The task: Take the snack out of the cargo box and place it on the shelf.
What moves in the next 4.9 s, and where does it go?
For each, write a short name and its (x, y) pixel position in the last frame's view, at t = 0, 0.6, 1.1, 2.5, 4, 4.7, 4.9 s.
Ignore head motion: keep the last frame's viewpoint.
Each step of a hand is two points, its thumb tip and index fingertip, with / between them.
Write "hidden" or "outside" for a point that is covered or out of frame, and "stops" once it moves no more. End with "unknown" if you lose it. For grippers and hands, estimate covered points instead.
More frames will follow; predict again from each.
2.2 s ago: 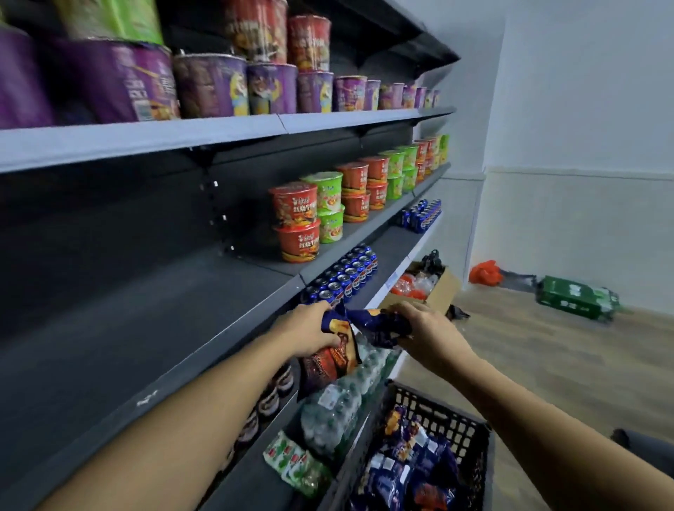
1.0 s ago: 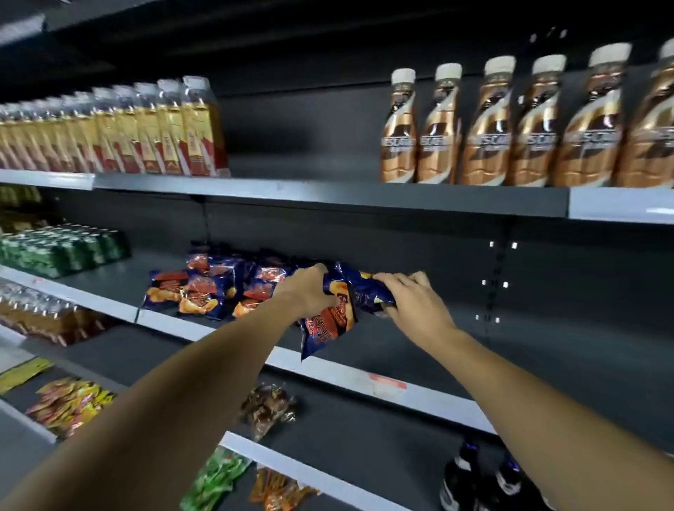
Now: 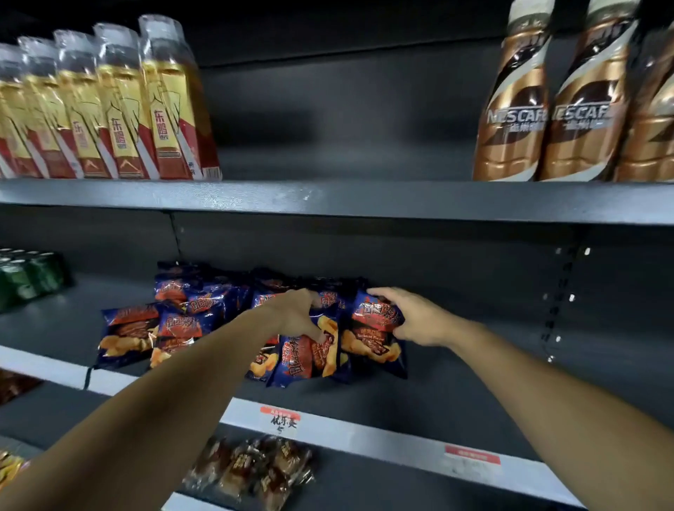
blue and orange snack bag: (311, 350) (275, 354) (272, 354) (395, 281) (386, 315) (392, 321) (392, 321)
blue and orange snack bag: (373, 332) (337, 359) (331, 371) (348, 372) (348, 372) (347, 370) (339, 363)
left hand: (325, 340)/(318, 303) (282, 349)/(293, 313) (281, 348)/(295, 312) (390, 274)/(386, 243) (322, 288)/(319, 267) (265, 314)/(264, 293) (266, 313)/(265, 293)
right hand: (398, 335)/(369, 289) (347, 357)/(318, 311) (306, 351)/(311, 297) (409, 294)/(436, 274) (350, 315)/(358, 292) (329, 369)/(340, 318) (320, 363)/(333, 313)

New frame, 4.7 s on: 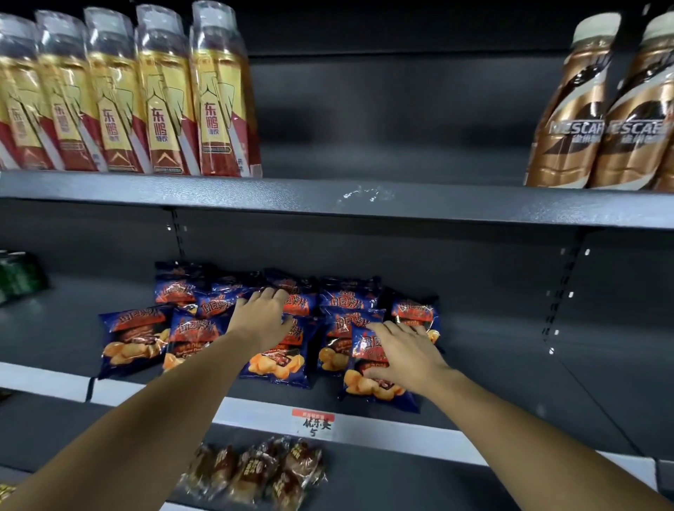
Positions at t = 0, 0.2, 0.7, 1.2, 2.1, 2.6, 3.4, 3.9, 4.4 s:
blue and orange snack bag: (414, 318) (414, 318) (414, 318) (414, 318) (401, 316) (408, 323) (442, 335) (334, 358) (343, 370)
blue and orange snack bag: (375, 369) (367, 362) (333, 362) (291, 352) (265, 356) stops
left hand: (292, 315)/(286, 294) (292, 313)/(287, 293) (276, 313)/(272, 293) (261, 310)/(259, 289) (327, 288)/(323, 273) (370, 289)/(366, 273) (366, 309)/(362, 292) (309, 319)/(308, 299) (349, 330)/(348, 309)
right hand: (361, 368)/(367, 318) (352, 363)/(359, 312) (318, 365)/(326, 313) (276, 355)/(287, 302) (378, 308)/(396, 281) (398, 324)/(411, 288) (434, 339)/(441, 300) (327, 361)/(331, 313) (348, 359)/(365, 315)

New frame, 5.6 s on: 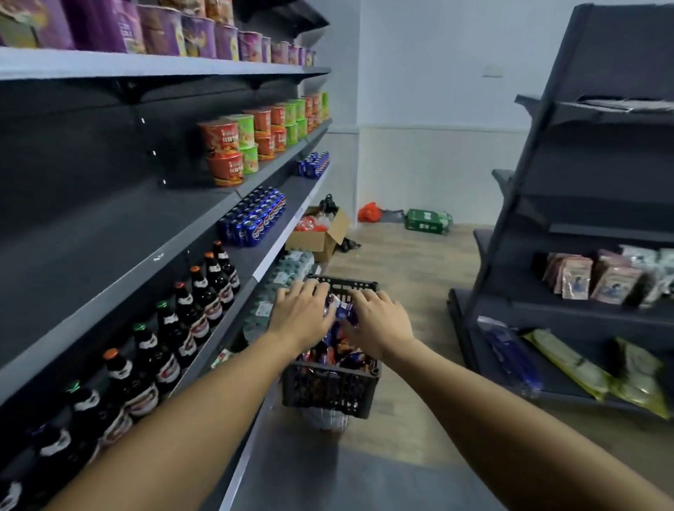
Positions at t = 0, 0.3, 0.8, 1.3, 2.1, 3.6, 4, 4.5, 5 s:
blue and orange snack bag: hidden hidden hidden hidden (320, 299) (326, 304) (324, 310) (324, 307) (319, 264)
blue and orange snack bag: hidden hidden hidden hidden hidden (347, 293) (343, 299) (339, 293) (343, 253)
left hand: (335, 303)/(326, 287) (317, 267)/(312, 256) (320, 257)/(314, 250) (323, 286)/(316, 280) (320, 299)/(318, 299) (322, 297)/(320, 283) (320, 303)/(318, 290) (321, 300)/(322, 287) (317, 253)/(320, 240)
right hand: (341, 317)/(350, 289) (338, 282)/(346, 258) (336, 267)/(340, 251) (338, 298)/(333, 284) (334, 294)/(331, 285) (350, 290)/(352, 281) (342, 298)/(351, 291) (339, 295)/(340, 283) (336, 248)/(333, 241)

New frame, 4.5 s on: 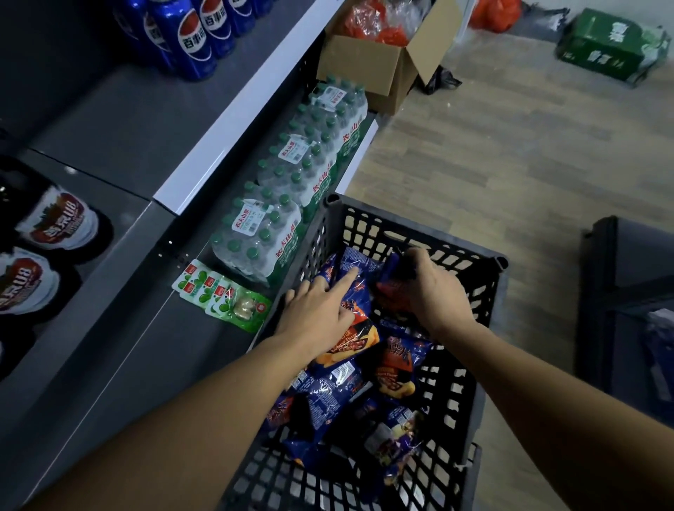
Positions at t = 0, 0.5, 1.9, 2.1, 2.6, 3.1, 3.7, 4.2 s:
blue and orange snack bag: (345, 325) (321, 315) hidden hidden hidden hidden hidden hidden
blue and orange snack bag: (395, 284) (467, 278) hidden hidden hidden hidden hidden hidden
left hand: (341, 303)/(351, 259) (325, 247)/(360, 161) unknown
right hand: (395, 286)/(406, 250) (433, 224)/(427, 169) unknown

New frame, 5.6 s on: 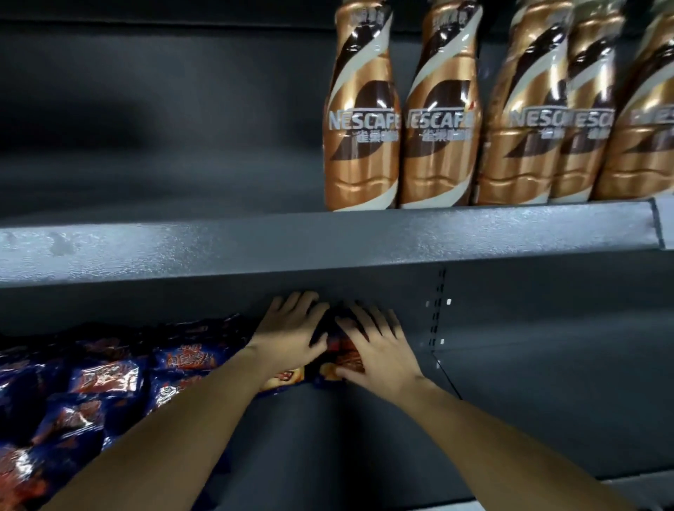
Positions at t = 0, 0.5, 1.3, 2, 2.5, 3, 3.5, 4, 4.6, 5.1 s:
blue and orange snack bag: (281, 369) hidden hidden hidden hidden hidden hidden hidden hidden (274, 354)
blue and orange snack bag: (343, 358) (351, 339) stops
left hand: (322, 339)/(318, 315) outside outside outside outside outside outside outside outside outside
right hand: (337, 378)/(341, 323) outside outside outside outside outside outside outside outside outside

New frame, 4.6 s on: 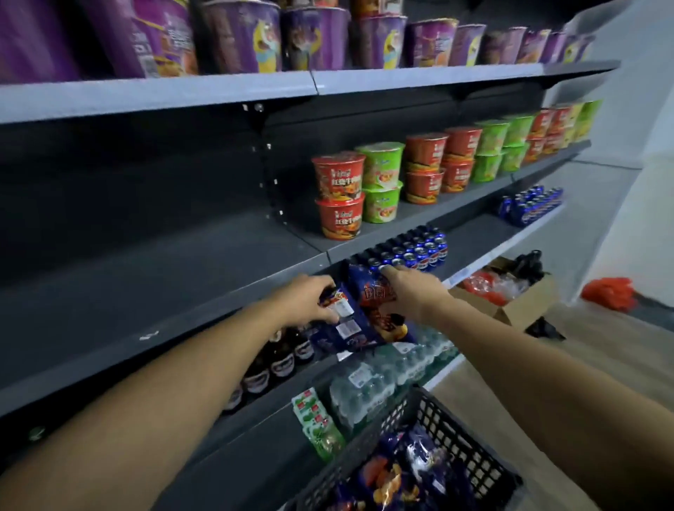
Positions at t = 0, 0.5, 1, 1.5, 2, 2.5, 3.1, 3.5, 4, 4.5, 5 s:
blue and orange snack bag: (342, 321) (59, 370) outside outside outside outside outside outside outside outside outside
blue and orange snack bag: (379, 303) (178, 317) outside outside outside outside outside outside outside outside outside
left hand: (341, 322)/(333, 292) (52, 367)/(41, 329) outside unknown
right hand: (380, 306)/(381, 266) (171, 321)/(176, 279) outside outside outside outside outside outside outside outside outside

